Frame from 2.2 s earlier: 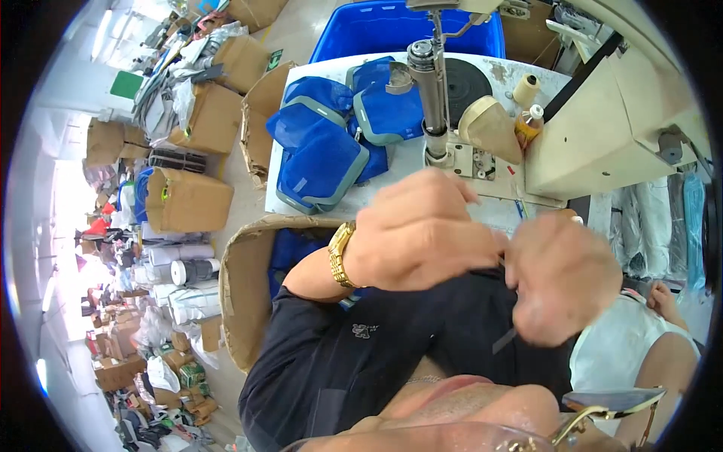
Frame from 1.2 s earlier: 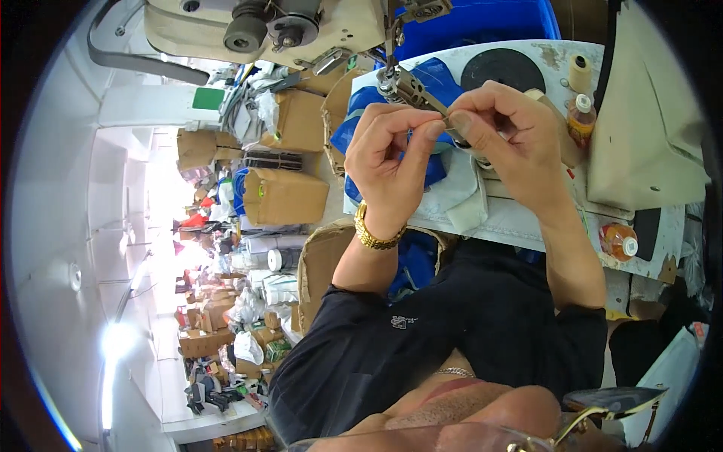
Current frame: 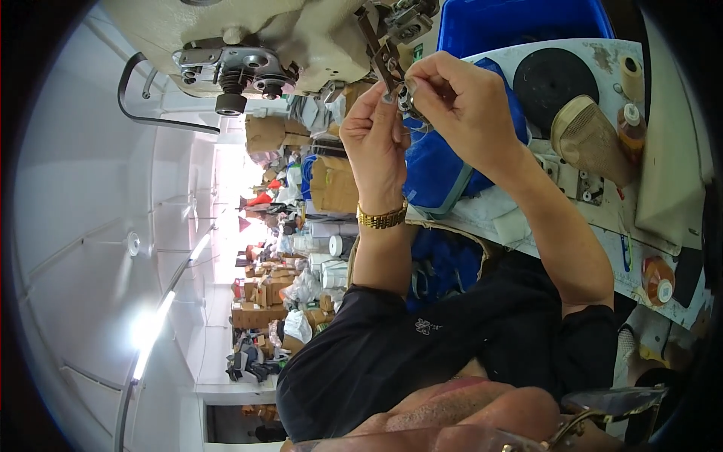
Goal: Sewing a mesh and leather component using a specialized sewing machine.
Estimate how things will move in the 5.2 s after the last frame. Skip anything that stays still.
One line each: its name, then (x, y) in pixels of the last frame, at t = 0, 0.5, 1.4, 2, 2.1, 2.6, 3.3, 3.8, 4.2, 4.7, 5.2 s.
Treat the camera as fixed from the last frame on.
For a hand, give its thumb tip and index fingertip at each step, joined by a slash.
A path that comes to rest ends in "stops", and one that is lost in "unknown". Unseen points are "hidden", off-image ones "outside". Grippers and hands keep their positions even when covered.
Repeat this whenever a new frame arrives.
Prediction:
thin pale sewing thread: (403, 96) (403, 93) (400, 93) (399, 95) (399, 95) (398, 95) (389, 96) (392, 96) (389, 96) (368, 97) (279, 166)
left hand: (371, 113)/(366, 94) (377, 86)/(382, 76) (388, 97)/(393, 85) (385, 95)/(393, 92) (386, 95)/(394, 92) (385, 94)/(393, 88) (376, 101)/(383, 96) (378, 102)/(383, 93) (383, 101)/(379, 90) (369, 101)/(367, 95) (286, 175)/(281, 169)
right hand: (447, 83)/(443, 79) (419, 73)/(417, 68) (415, 90)/(420, 85) (412, 90)/(416, 86) (412, 89)/(416, 85) (414, 85)/(413, 77) (400, 97)/(407, 94) (400, 98)/(408, 93) (402, 91)/(404, 84) (388, 95)/(390, 88) (284, 172)/(280, 168)

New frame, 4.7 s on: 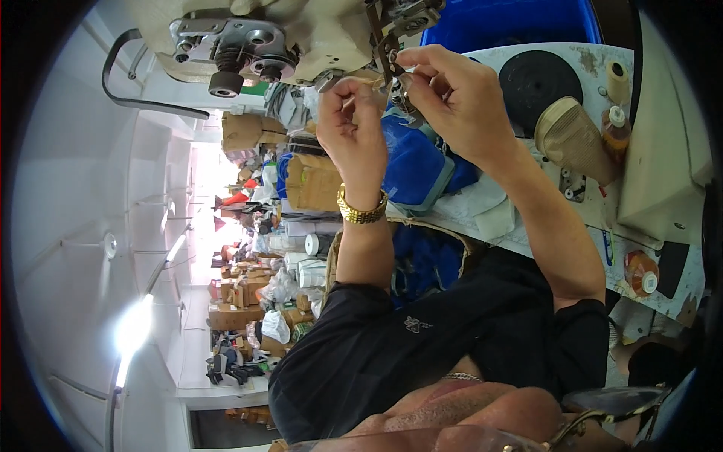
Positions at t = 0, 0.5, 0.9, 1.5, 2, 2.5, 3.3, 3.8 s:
thin pale sewing thread: (378, 81) (273, 153) (261, 219) (255, 241) (293, 211) (303, 199) (285, 217) (313, 189)
dark sewing machine handwheel: hidden hidden hidden (165, 324) (183, 296) hidden hidden hidden
left hand: (379, 86)/(377, 80) (280, 163)/(275, 157) (256, 221)/(254, 217) (246, 227)/(243, 230) (294, 216)/(300, 214) (314, 227)/(319, 228) (292, 232)/(297, 232) (287, 231)/(291, 230)
right hand: (402, 80)/(406, 72) (279, 159)/(276, 154) (248, 227)/(237, 222) (240, 244)/(241, 232) (269, 206)/(275, 195) unknown

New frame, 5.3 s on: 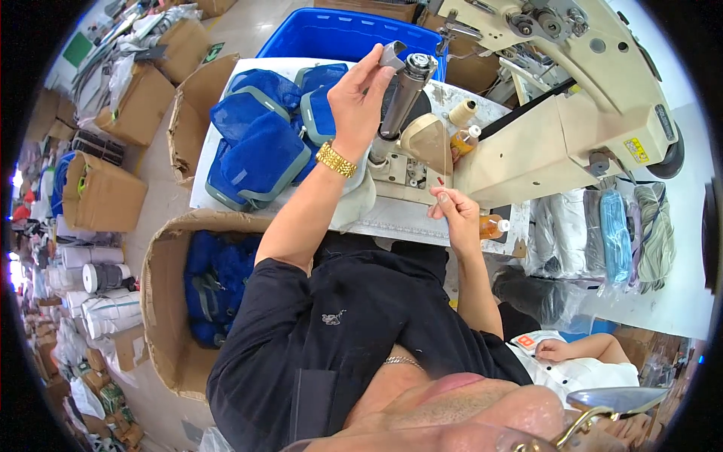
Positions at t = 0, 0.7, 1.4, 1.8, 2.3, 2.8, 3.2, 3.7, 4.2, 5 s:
tan mesh pouch with cream leather trim: (427, 142) (427, 142) (481, 158) (456, 205) (432, 250) (438, 257) (429, 265) (420, 264) (427, 257) (425, 266)
left hand: (383, 83)/(380, 70) (481, 212)/(481, 207) (463, 132)/(461, 112) (400, 238)/(398, 230) (395, 303)/(395, 296) (392, 255)/(390, 241) (405, 255)/(407, 248) (397, 264)/(400, 256) (422, 266)/(423, 258) (433, 279)/(438, 263)
right hand: (434, 147)/(434, 145) (496, 261)/(489, 257) (449, 225)/(444, 216) (446, 259)/(446, 253) (440, 230)/(452, 218) (469, 255)/(465, 255) (458, 263)/(450, 263) (447, 274)/(443, 273) (456, 278)/(457, 274) (458, 254)/(448, 249)

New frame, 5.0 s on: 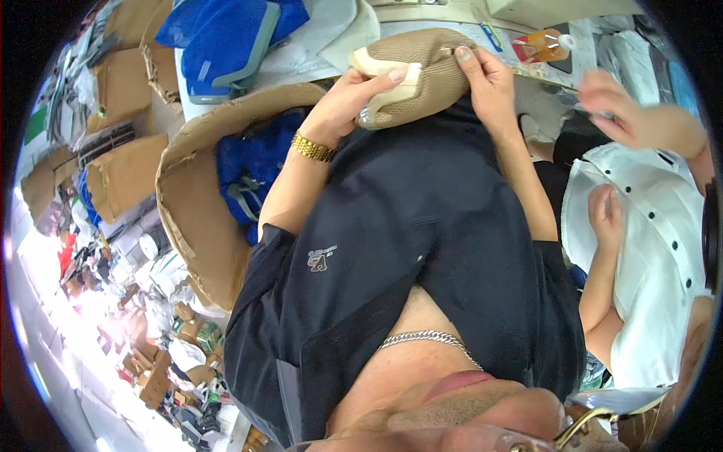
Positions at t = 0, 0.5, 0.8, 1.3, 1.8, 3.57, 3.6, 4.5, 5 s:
tan mesh pouch with cream leather trim: (413, 77) (367, 57) (370, 59) (337, 37) (313, 43) (632, 71) hidden (321, 7) outside
blue-handled thread snips: (490, 35) (479, 24) (472, 17) (460, 7) (434, 45) (651, 83) hidden (383, 106) (392, 106)
left hand: (421, 94)/(426, 61) (346, 43)/(365, 47) (360, 57)/(376, 54) (359, 35)/(371, 30) (305, 54)/(321, 48) unknown
right hand: (480, 52)/(460, 48) (436, 35)/(427, 42) (435, 33)/(428, 44) (420, 8)/(412, 8) (366, 47)/(364, 42) unknown

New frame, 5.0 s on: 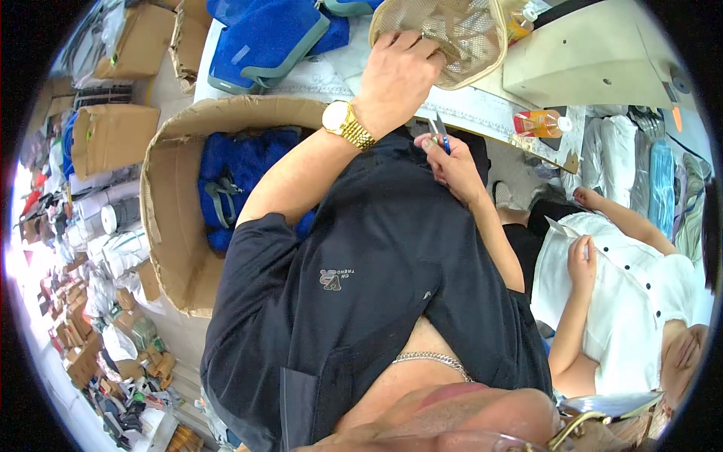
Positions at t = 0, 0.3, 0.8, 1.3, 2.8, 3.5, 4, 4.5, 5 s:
tan mesh pouch with cream leather trim: (446, 36) (435, 10) (468, 77) (489, 87) (486, 105) stops
blue-handled thread snips: (439, 134) (449, 148) (490, 110) (531, 111) (502, 122) (490, 124) (491, 122) (491, 124) (514, 118)
left hand: (330, 186)/(335, 177) (463, 26)/(467, 22) (479, 92)/(488, 86) (480, 96)/(485, 89) (476, 92)/(464, 89) (471, 100)/(469, 102) (475, 101)/(470, 103) (476, 100)/(470, 102) (470, 99)/(464, 101)
right hand: (399, 218)/(398, 213) (473, 116)/(464, 107) (461, 150)/(451, 144) (465, 183)/(457, 198) (527, 116)/(523, 108) (489, 134)/(491, 125) (490, 132)/(493, 120) (490, 132)/(493, 118) (485, 127)/(489, 115)

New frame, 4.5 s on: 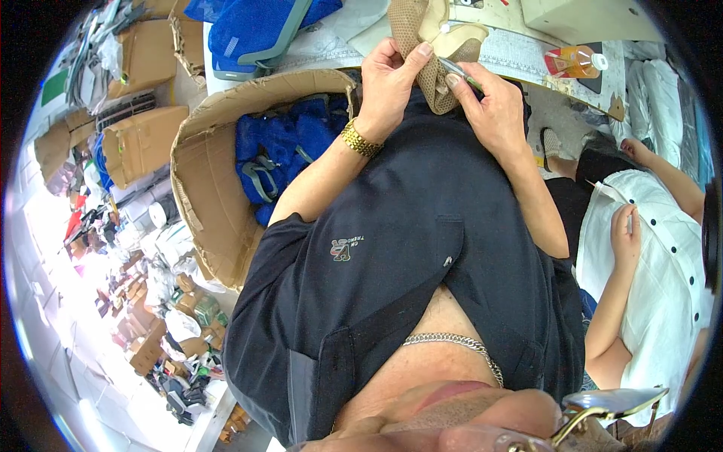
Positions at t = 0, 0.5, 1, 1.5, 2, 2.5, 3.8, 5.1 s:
tan mesh pouch with cream leather trim: (436, 52) (441, 55) (457, 49) (448, 59) (447, 33) (437, 32) (432, 35) (440, 35)
blue-handled thread snips: (456, 71) (488, 57) (497, 63) (483, 53) (454, 49) (442, 45) (437, 50) (472, 37)
left hand: (425, 47)/(421, 49) (419, 47)/(416, 50) (427, 50)/(424, 53) (434, 58)/(435, 57) (432, 50)/(434, 36) (420, 45)/(416, 41) (421, 44)/(416, 41) (431, 48)/(425, 45)
right hand: (455, 81)/(459, 63) (448, 76)/(453, 60) (452, 79)/(456, 69) (476, 66)/(488, 57) (473, 46)/(482, 58) (451, 35)/(462, 34) (440, 51)/(451, 50) (451, 57)/(461, 57)

